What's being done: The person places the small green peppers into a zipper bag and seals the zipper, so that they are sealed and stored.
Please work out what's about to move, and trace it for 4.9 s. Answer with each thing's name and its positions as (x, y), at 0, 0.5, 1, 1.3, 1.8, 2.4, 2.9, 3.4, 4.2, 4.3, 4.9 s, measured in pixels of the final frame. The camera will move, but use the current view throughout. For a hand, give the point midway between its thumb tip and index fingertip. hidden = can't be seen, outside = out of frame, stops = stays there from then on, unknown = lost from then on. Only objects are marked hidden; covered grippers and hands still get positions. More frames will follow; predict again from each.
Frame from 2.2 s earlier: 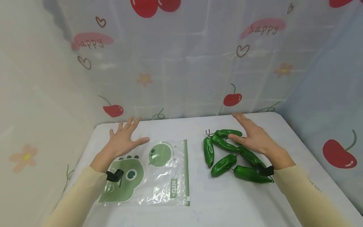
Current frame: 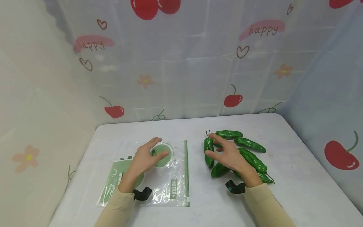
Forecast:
left hand: (167, 146) (170, 149) (178, 156) (181, 159) (183, 162) (185, 164) (185, 170) (181, 169) (178, 166) (178, 164) (175, 155)
right hand: (208, 144) (203, 147) (195, 153) (192, 157) (191, 160) (188, 159) (186, 158) (186, 159) (187, 163) stops

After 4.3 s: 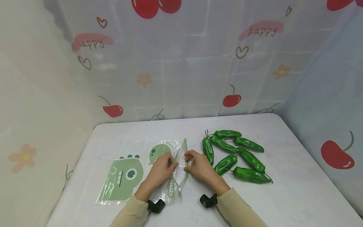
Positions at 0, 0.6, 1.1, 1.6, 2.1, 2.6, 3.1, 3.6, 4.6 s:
left hand: (177, 164) (174, 154) (178, 157) (178, 158) (175, 160) (174, 159) (176, 160) stops

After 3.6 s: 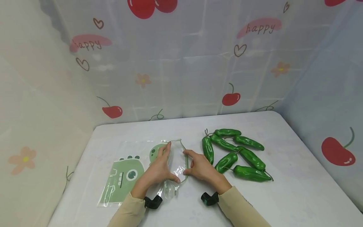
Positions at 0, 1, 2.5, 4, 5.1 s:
right hand: (184, 162) (184, 163) (184, 167) (190, 155) (222, 157)

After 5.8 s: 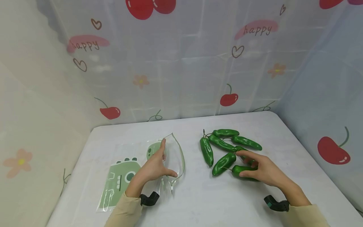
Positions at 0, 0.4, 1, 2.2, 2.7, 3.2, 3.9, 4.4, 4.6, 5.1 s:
small green pepper: (246, 173) (246, 173) (249, 172) (249, 178) (249, 177) (237, 166) (220, 150) (210, 147) (205, 147) (200, 145)
small green pepper: (246, 155) (246, 155) (251, 157) (255, 155) stops
right hand: (239, 164) (247, 167) (251, 173) (257, 178) (258, 174) (247, 164) (230, 149) (219, 146) (214, 145) (208, 144)

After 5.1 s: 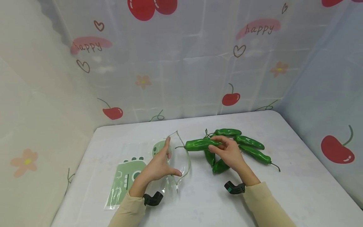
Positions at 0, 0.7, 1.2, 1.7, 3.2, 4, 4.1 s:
small green pepper: (202, 144) (197, 145) (197, 145) (196, 145) (183, 148) (177, 150) (177, 150)
right hand: (210, 143) (207, 143) (207, 143) (204, 144) (194, 141) (189, 147) (189, 147)

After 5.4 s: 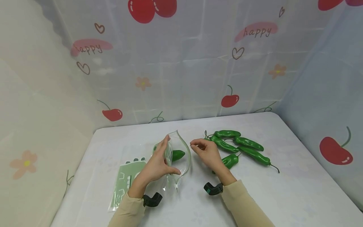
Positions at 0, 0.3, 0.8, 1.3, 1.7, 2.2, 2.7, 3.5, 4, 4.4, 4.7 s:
right hand: (192, 145) (193, 144) (196, 143) (208, 146) (221, 147) (239, 150) (252, 150) (263, 155) (264, 156) (261, 158) (261, 158)

